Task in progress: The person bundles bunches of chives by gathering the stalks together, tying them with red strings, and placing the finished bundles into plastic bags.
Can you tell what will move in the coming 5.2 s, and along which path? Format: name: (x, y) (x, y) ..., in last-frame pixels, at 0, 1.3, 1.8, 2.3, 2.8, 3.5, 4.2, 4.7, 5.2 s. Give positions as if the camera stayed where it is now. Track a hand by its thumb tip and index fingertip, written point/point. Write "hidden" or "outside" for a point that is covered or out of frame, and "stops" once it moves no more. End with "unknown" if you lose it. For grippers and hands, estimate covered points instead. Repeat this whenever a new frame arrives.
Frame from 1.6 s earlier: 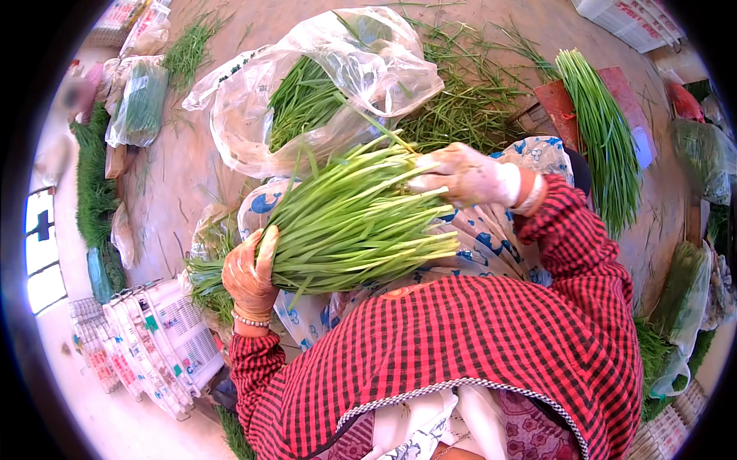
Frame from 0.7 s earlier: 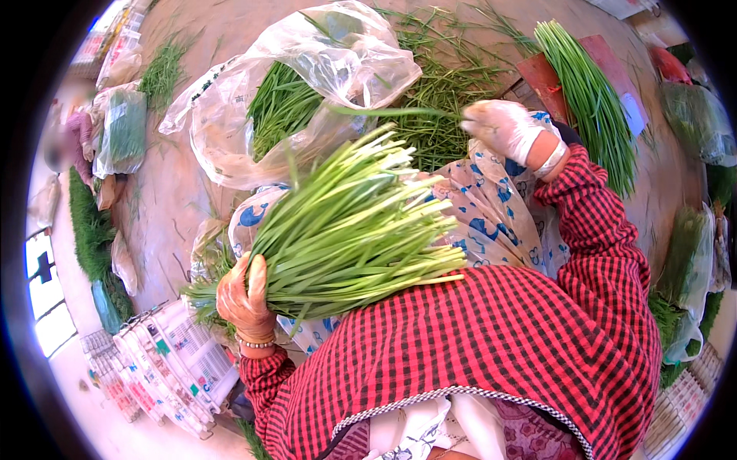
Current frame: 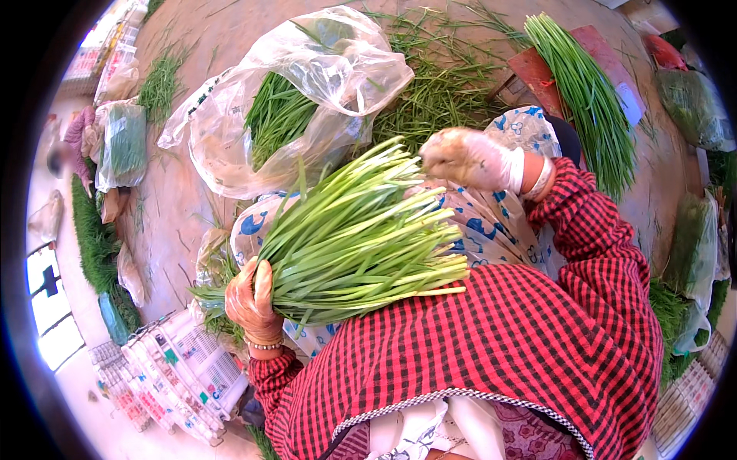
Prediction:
bunch of green chives: (351, 239) (311, 188) (352, 223) (354, 201) (297, 176) (307, 177) (290, 178) (290, 168) (296, 182)
left hand: (268, 276)/(264, 261) (315, 280)/(302, 245) (331, 289)/(323, 247) (335, 290)/(327, 243) (306, 270)/(320, 264) (325, 280)/(315, 250) (301, 267)/(321, 249) (312, 266)/(324, 263) (313, 286)/(322, 271)
right hand: (436, 171)/(432, 163) (387, 95)/(380, 76) (355, 192)/(338, 180) (381, 62)/(374, 62) (406, 98)/(401, 80) (362, 128)/(342, 104) (383, 93)/(376, 78) (346, 163)/(334, 139) (421, 55)/(419, 51)

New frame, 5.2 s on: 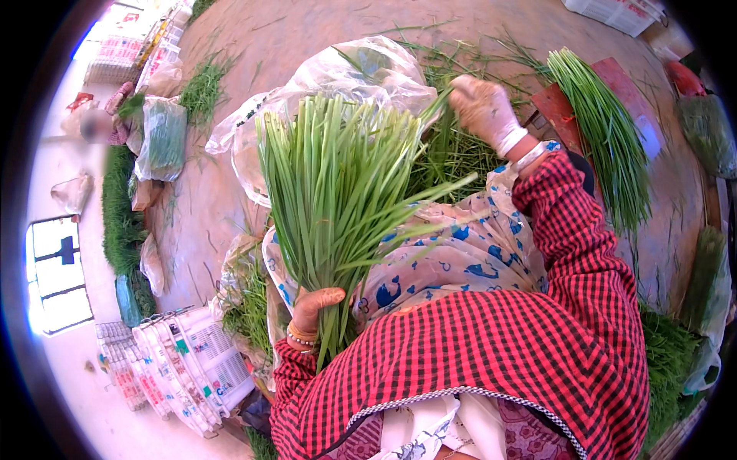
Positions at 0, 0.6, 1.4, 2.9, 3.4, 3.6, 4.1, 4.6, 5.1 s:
bunch of green chives: (332, 201) (340, 204) (344, 210) (345, 207) (310, 159) (380, 108) (473, 124) (395, 188) (394, 202)
left hand: (337, 297)/(346, 284) (341, 296)/(351, 290) (342, 305)/(349, 290) (340, 296)/(346, 294) (330, 248)/(326, 233) (389, 193)/(339, 145) (409, 205)/(426, 176) (299, 147)/(339, 115) (304, 147)/(337, 109)
right hand: (449, 95)/(448, 91) (394, 158)/(394, 148) (397, 142)/(390, 134) (438, 68)/(434, 69) (403, 200)/(373, 159) (374, 142)/(352, 123) (480, 123)/(453, 123) (418, 230)/(392, 206) (396, 185)/(390, 168)

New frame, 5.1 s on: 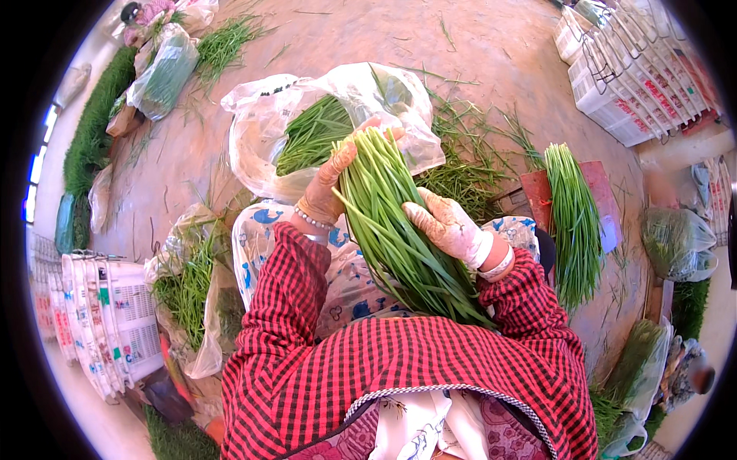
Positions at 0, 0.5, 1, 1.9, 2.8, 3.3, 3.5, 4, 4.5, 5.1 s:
bunch of green chives: (397, 224) (404, 233) (415, 230) (472, 160) (726, 206) (576, 194) (580, 192) stops
red string: hidden hidden hidden (549, 206) (549, 206) (549, 206) (565, 197) (599, 180) (596, 168) (535, 195)
left hand: (353, 142)/(383, 123) (383, 141)/(392, 129) (388, 138)/(401, 124) (455, 88)/(452, 48) (646, 252)/(635, 174) (529, 196)/(519, 194) (536, 209)/(530, 199) (530, 212)/(528, 201) (525, 210)/(526, 202) (538, 185)/(539, 193)
right hand: (409, 210)/(403, 194) (410, 203)/(415, 168) (439, 156)/(438, 149) (420, 183)/(469, 77) (673, 156)/(679, 118) (560, 168)/(581, 159) (570, 165)/(582, 162) (598, 179)/(592, 188) (582, 175)/(583, 176) (578, 177)/(577, 177)

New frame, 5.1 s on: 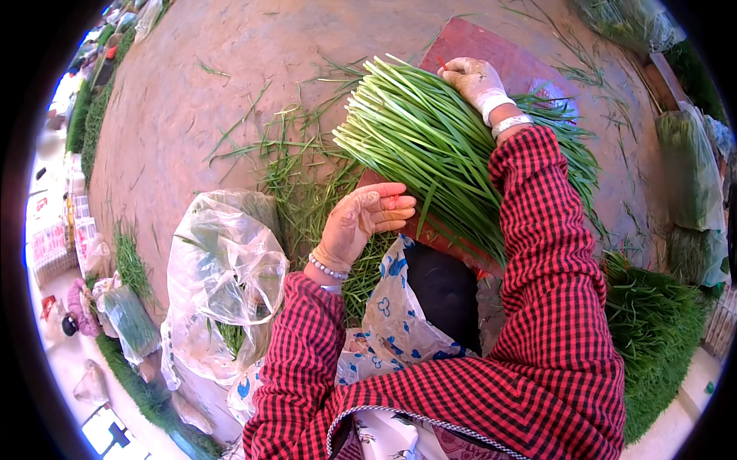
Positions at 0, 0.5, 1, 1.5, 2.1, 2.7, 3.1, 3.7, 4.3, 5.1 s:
bunch of green chives: (435, 149) (446, 156) (470, 184) (472, 179) (466, 173) (507, 167) (489, 162) (522, 155) (482, 102) (472, 62)
red string: (391, 201) (418, 175) (423, 179) (422, 165) (413, 161) (459, 183) (447, 163) (468, 178) (421, 141) (386, 170)
left hand: (379, 193)/(397, 186) (416, 178)/(420, 174) (419, 190)/(419, 187) (417, 170)/(416, 168) (422, 160)/(416, 165) (366, 116)/(361, 103) (377, 173)/(371, 151) (453, 217)/(436, 137) (464, 183)/(439, 117) (428, 202)/(396, 137)
right hand: (441, 74)/(442, 71) (440, 89)/(443, 86) (428, 163)/(422, 154) (427, 157)/(421, 143) (426, 156)/(420, 142) (472, 114)/(464, 116) (477, 168)/(467, 175) (478, 124)/(469, 124) (439, 229)/(475, 148) (399, 214)/(390, 197)

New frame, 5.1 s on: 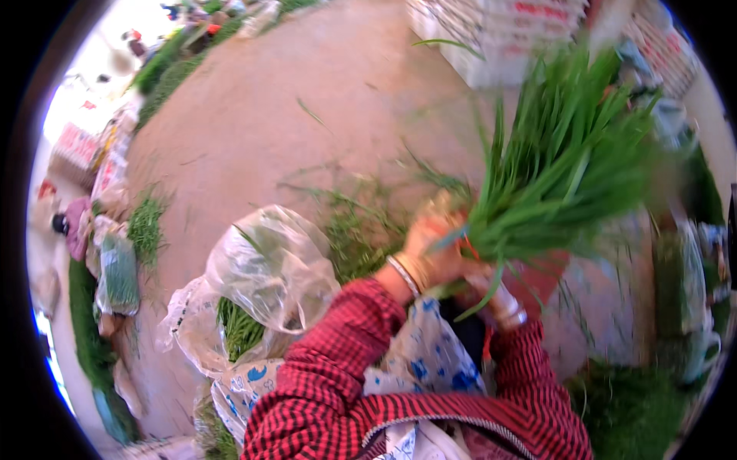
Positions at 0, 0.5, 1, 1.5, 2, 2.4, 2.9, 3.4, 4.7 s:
bunch of green chives: (536, 190) (493, 236) (495, 241) (486, 232) (456, 229) (516, 230) (614, 272) (636, 352) hidden
red string: (466, 239) (460, 254) (455, 268) (438, 255) (406, 272) (468, 287) hidden hidden hidden
left hand: (484, 267)/(474, 223) (453, 284)/(438, 232) (450, 292)/(441, 233) (453, 283)/(441, 230) (429, 297)/(408, 245) (478, 296)/(481, 274) (552, 331)/(556, 289) (558, 388)/(570, 368) (348, 324)/(344, 313)
right hand: (459, 274)/(451, 263) (459, 272)/(456, 260) (470, 271)/(459, 287) (513, 257)/(506, 252) (482, 226)/(479, 237) (585, 260)/(568, 259) (569, 336)/(647, 296) (630, 367)/(651, 349) (530, 334)/(529, 332)

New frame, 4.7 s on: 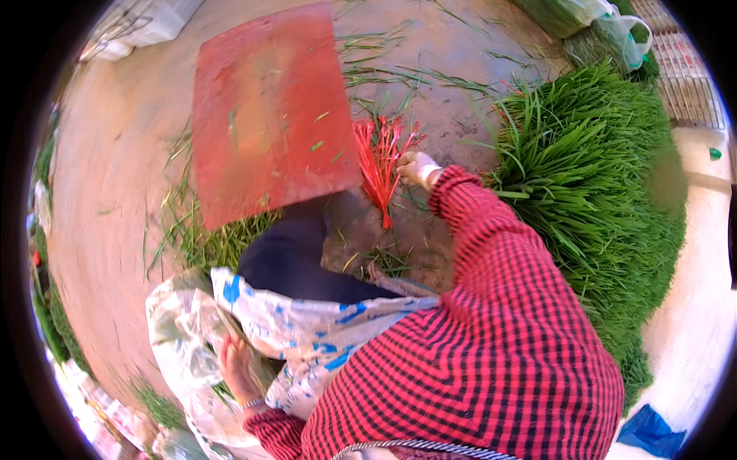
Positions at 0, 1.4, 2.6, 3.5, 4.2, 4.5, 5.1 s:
large clear plastic bag of chives: (196, 351) (196, 351) (226, 417) (233, 426) (235, 431) (234, 427) (234, 410)
handful of green chives: hidden hidden (226, 408) (240, 368) (243, 366) (231, 376) (227, 395)
left hand: (230, 347)/(227, 337) (348, 175)/(357, 181) (264, 406)/(256, 407) (296, 437)/(298, 435) (291, 438)/(297, 442) (296, 436)/(292, 433) (253, 386)/(228, 397)
right hand: (396, 170)/(397, 167) (371, 193)/(369, 184) (228, 412)/(219, 409) (272, 381)/(261, 381) (257, 378)/(232, 381) (240, 377)/(227, 372) (239, 410)/(220, 402)

